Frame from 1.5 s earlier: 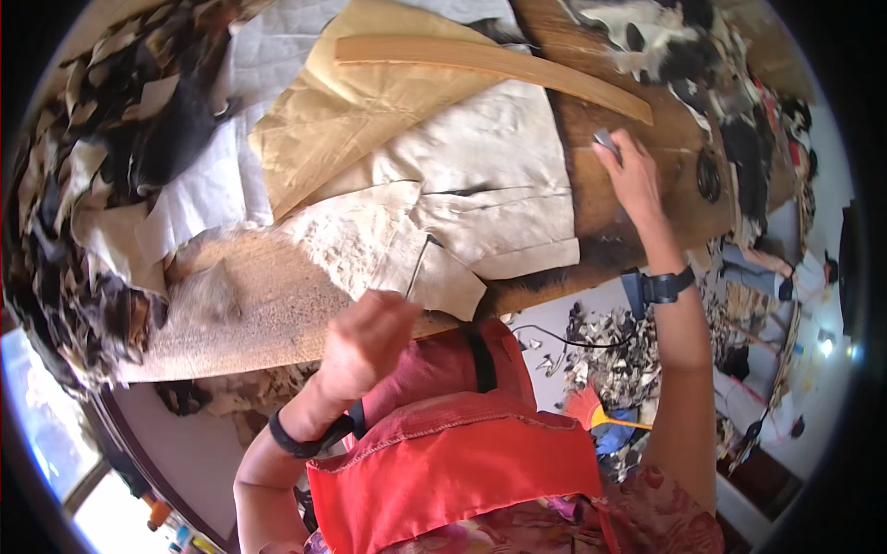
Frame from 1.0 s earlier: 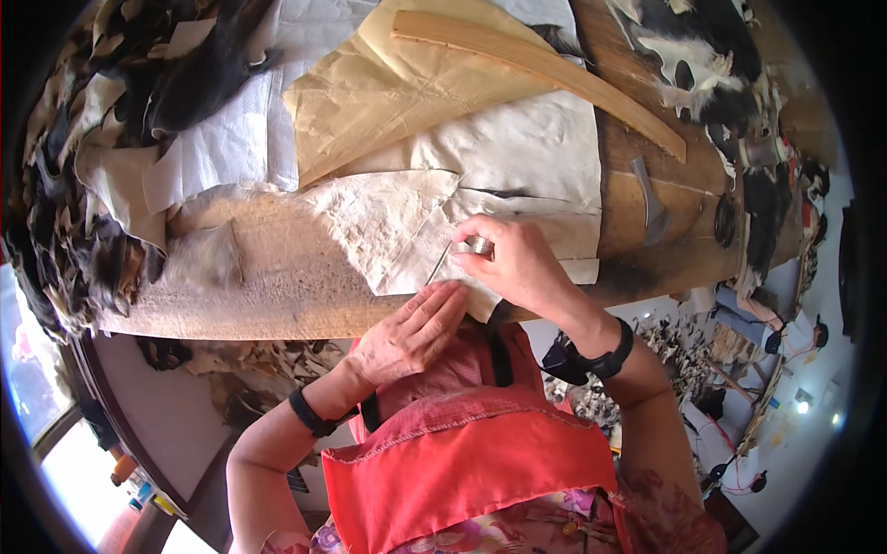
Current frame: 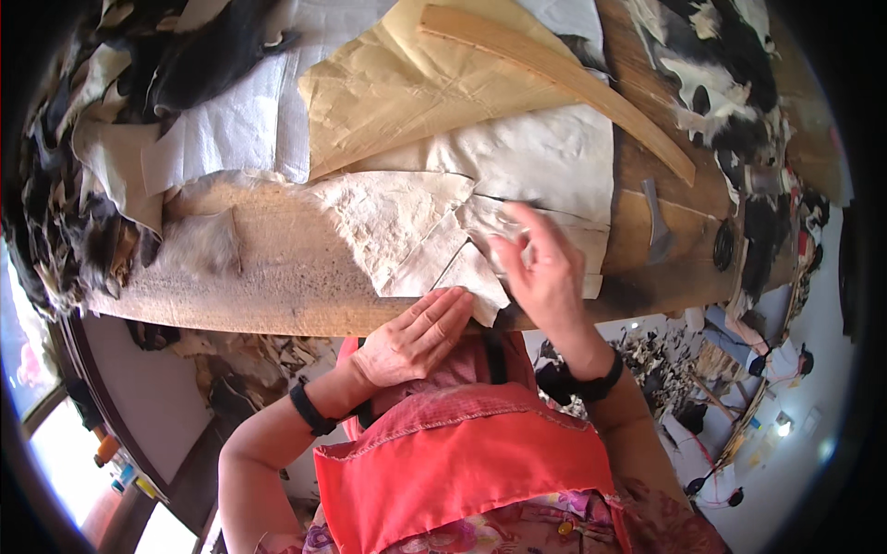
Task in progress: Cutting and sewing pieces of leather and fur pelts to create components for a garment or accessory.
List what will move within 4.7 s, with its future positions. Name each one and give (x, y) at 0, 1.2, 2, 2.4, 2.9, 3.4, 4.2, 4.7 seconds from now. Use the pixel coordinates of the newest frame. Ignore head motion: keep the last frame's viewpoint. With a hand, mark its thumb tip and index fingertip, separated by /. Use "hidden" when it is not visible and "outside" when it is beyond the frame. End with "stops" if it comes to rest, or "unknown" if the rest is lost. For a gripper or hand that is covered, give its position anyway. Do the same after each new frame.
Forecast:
small cream hide piece with black fur: (474, 281) (465, 298) (463, 283) (468, 284) (474, 286) (475, 287) (465, 285) (475, 287)
needle with white thread: hidden (489, 274) hidden hidden (502, 269) (509, 255) (496, 271) (497, 344)
left hand: (440, 341)/(460, 309) (466, 265)/(491, 254) (456, 259)/(467, 252) (458, 257)/(473, 251) (470, 262)/(480, 256) (473, 260)/(485, 256) (474, 258)/(480, 251) (476, 259)/(488, 248)
right hand: (501, 239)/(508, 217) (480, 279)/(500, 263) (603, 286)/(619, 272) (697, 324)/(693, 325) (509, 274)/(501, 262) (514, 263)/(517, 251) (475, 298)/(477, 296) (499, 381)/(506, 380)

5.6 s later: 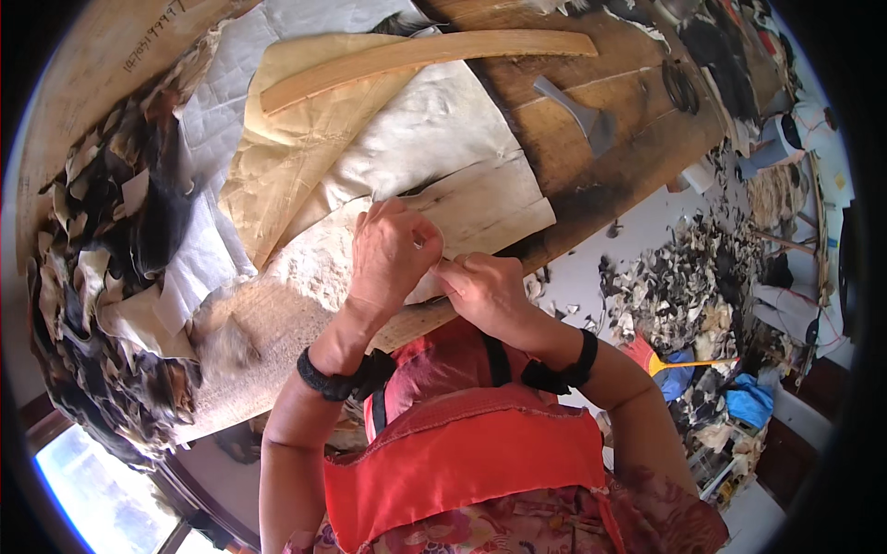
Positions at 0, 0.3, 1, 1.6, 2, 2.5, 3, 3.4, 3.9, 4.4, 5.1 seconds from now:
needle with white thread: (441, 263) (417, 354) (400, 273) (461, 303) (566, 232) (410, 244) (395, 275) (395, 278) (383, 281) (387, 279) hidden
left hand: (424, 239)/(423, 237) (418, 251)/(417, 244) (420, 270)/(420, 254) (425, 257)/(433, 248) (424, 264)/(437, 262) (414, 302)/(403, 314) (408, 296)/(378, 291) (402, 293)/(387, 292) (397, 291)/(386, 289) (400, 293)/(389, 289) (400, 272)/(392, 277)
right hand: (445, 277)/(443, 272) (439, 386)/(443, 386) (433, 274)/(430, 268) (472, 308)/(475, 303) (547, 230)/(559, 199) (428, 256)/(420, 249) (403, 275)/(382, 271) (402, 268)/(393, 268) (381, 265)/(378, 268) (387, 267)/(373, 265) (411, 252)/(395, 268)

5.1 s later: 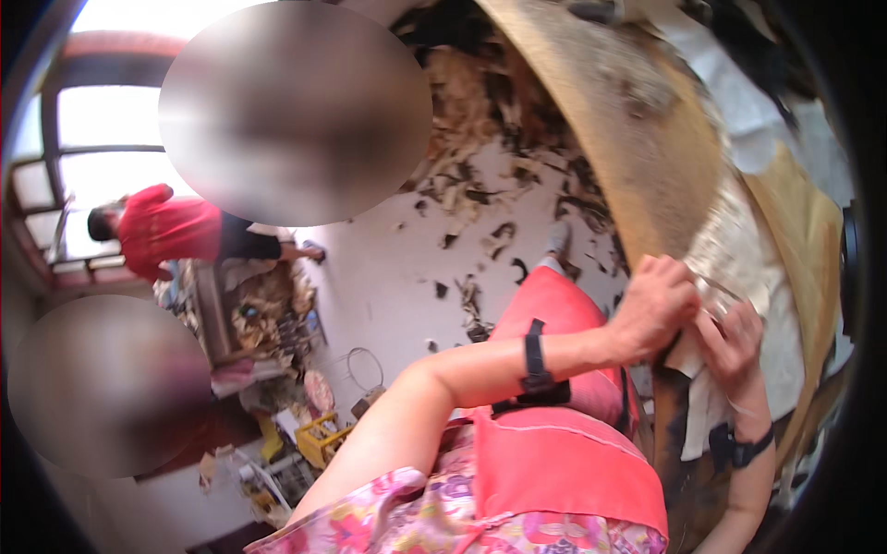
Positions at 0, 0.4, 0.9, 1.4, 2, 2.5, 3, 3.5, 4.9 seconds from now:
small cream hide piece with black fur: (687, 346) (682, 344) (685, 338) (687, 333) (690, 333) (697, 329) (700, 326) (687, 342) (679, 345)
needle with white thread: hidden hidden hidden (677, 346) (693, 341) (681, 315) (683, 315) (732, 390) hidden
left hand: (689, 309)/(690, 302) (689, 307)/(687, 301) (671, 305)/(685, 275) (676, 340)/(675, 327) (681, 294)/(680, 288) (678, 297)/(673, 288) (679, 299)/(670, 288) (670, 304)/(681, 312) (758, 231)/(789, 184)
right hand: (705, 327)/(704, 314) (696, 346)/(697, 338) (709, 412)/(719, 409) (687, 357)/(694, 350) (695, 367)/(702, 369) (678, 352)/(681, 354) (674, 348)/(681, 346) (735, 446)/(737, 436) (742, 456)/(749, 459)

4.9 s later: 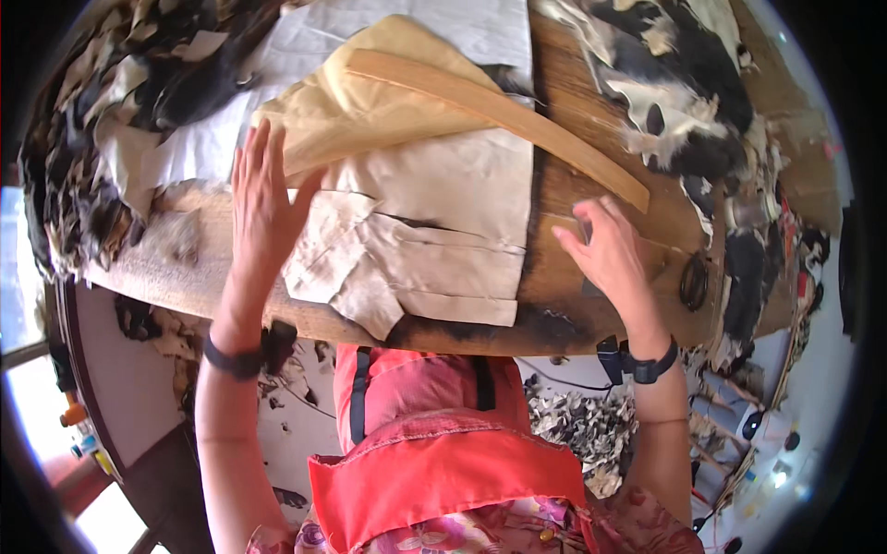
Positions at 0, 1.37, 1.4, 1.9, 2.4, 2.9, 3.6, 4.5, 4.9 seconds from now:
metal fur knife: (589, 281) (457, 209) (448, 223) (364, 282) (359, 305) (346, 301) (328, 268) (345, 206) (338, 197)
curved wooden ruler: (510, 115) (372, 164) (371, 181) (352, 212) (352, 212) (352, 212) (352, 212) (316, 162) (313, 157)
white and tan paper pattern: (381, 111) (402, 176) (405, 182) (416, 117) stops
small cream hide piece with black fur: (369, 301) (369, 301) (369, 301) (371, 306) (372, 303) (369, 313) (238, 361) (167, 293) (167, 293)
left hand: (316, 174)/(279, 124) (316, 296)/(317, 284) (318, 297)/(319, 282) (398, 344)/(395, 328) (410, 332)/(400, 310) (394, 323)/(387, 316) (199, 368)/(207, 353) (171, 247)/(170, 245) (184, 203)/(186, 174)
right hand: (575, 227)/(586, 215) (492, 203)/(497, 165) (470, 227)/(471, 189) (383, 237)/(382, 265) (372, 296)/(356, 293) (368, 303)/(359, 301) (346, 284)/(343, 288) (382, 232)/(371, 177) (362, 220)/(359, 168)

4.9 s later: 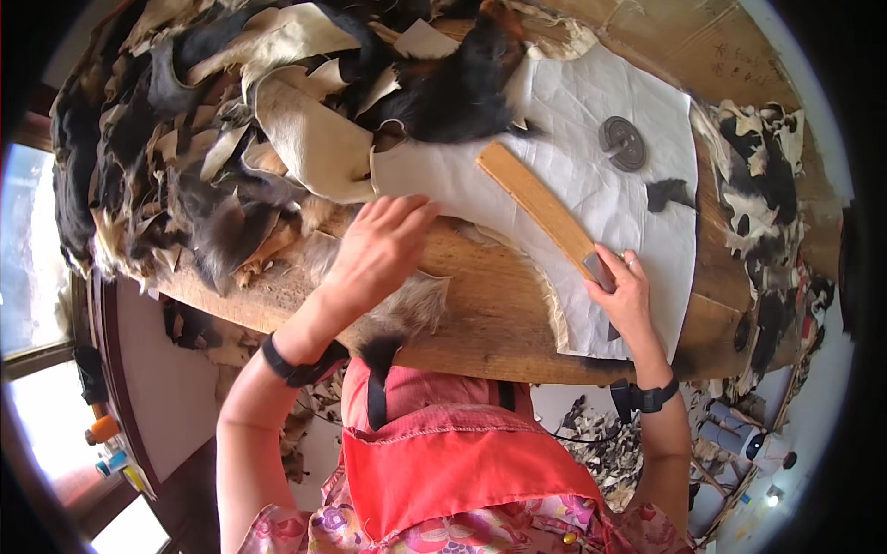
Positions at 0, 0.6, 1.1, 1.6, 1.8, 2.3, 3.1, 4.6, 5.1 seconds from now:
metal fur knife: (600, 274) (615, 373) (621, 236) (612, 228) (615, 234) (624, 250) stops
curved wooden ruler: (554, 222) (574, 351) (575, 199) (549, 181) (570, 200) stops
white and tan paper pattern: (582, 180) (586, 200) (601, 182) stops
light grey-brown fur scrap: (409, 305) (409, 305) (409, 305) (409, 305) (409, 305) (352, 265) hidden (299, 211) (299, 211)
large cream-backed pelt: (316, 138) (316, 138) (316, 138) (331, 157) (265, 136) (216, 130) (208, 134) stops
grey fur piece with cream back: hidden hidden hidden (245, 232) (245, 232) (245, 232) (332, 228) (414, 293) (446, 268)
left hand: (419, 241)/(433, 208) (449, 125)/(446, 126) (520, 115)/(560, 91) (328, 179)/(295, 146) (226, 153)/(212, 127) (158, 147)/(131, 128) (223, 218)/(230, 213) (325, 304)/(336, 275) (434, 214)/(425, 205)
right hand: (590, 287)/(599, 246) (624, 385)/(625, 354) (613, 255)/(611, 208) (605, 235)/(604, 194) (550, 260)/(544, 222) (398, 297)/(394, 285) (298, 214)/(291, 198) (432, 280)/(441, 267) (482, 243)/(496, 262)

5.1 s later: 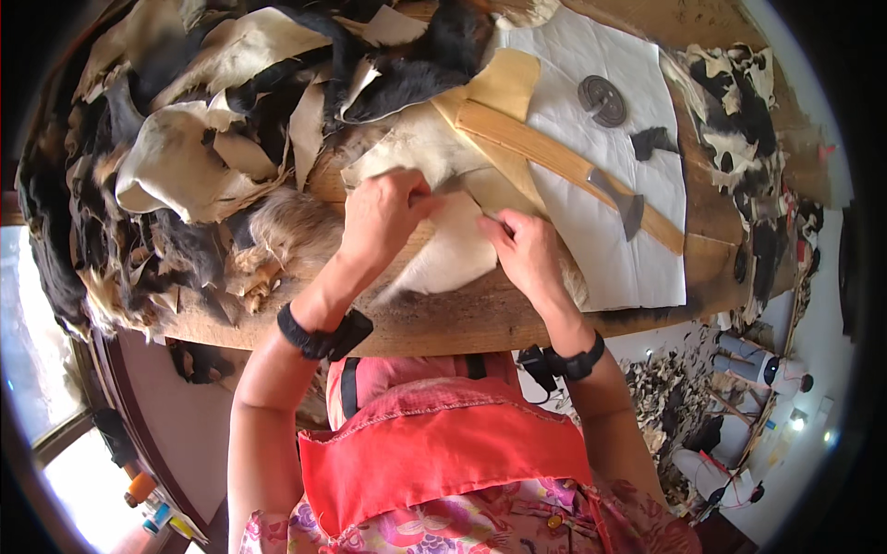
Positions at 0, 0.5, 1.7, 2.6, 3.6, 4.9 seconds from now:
metal fur knife: (621, 204) (621, 204) (621, 204) (621, 204) (606, 199) (488, 204)
curved wooden ruler: (575, 166) (575, 166) (575, 166) (575, 166) (553, 168) (570, 163)
grey fur piece with cream back: (446, 249) (424, 236) (399, 179) hidden hidden hidden
long cream-backed fur strip: hidden hidden (357, 236) (421, 205) (429, 207) (383, 198)
left hand: (431, 201)/(420, 193) (430, 174)/(425, 158) (342, 287)/(339, 277) (368, 165)/(360, 160) (429, 185)/(434, 176) (441, 180)/(448, 177)
right hand: (483, 220)/(499, 236) (481, 227)/(495, 233) (427, 219)/(418, 192) (476, 236)/(481, 259) (614, 215)/(626, 200) (480, 186)/(469, 183)

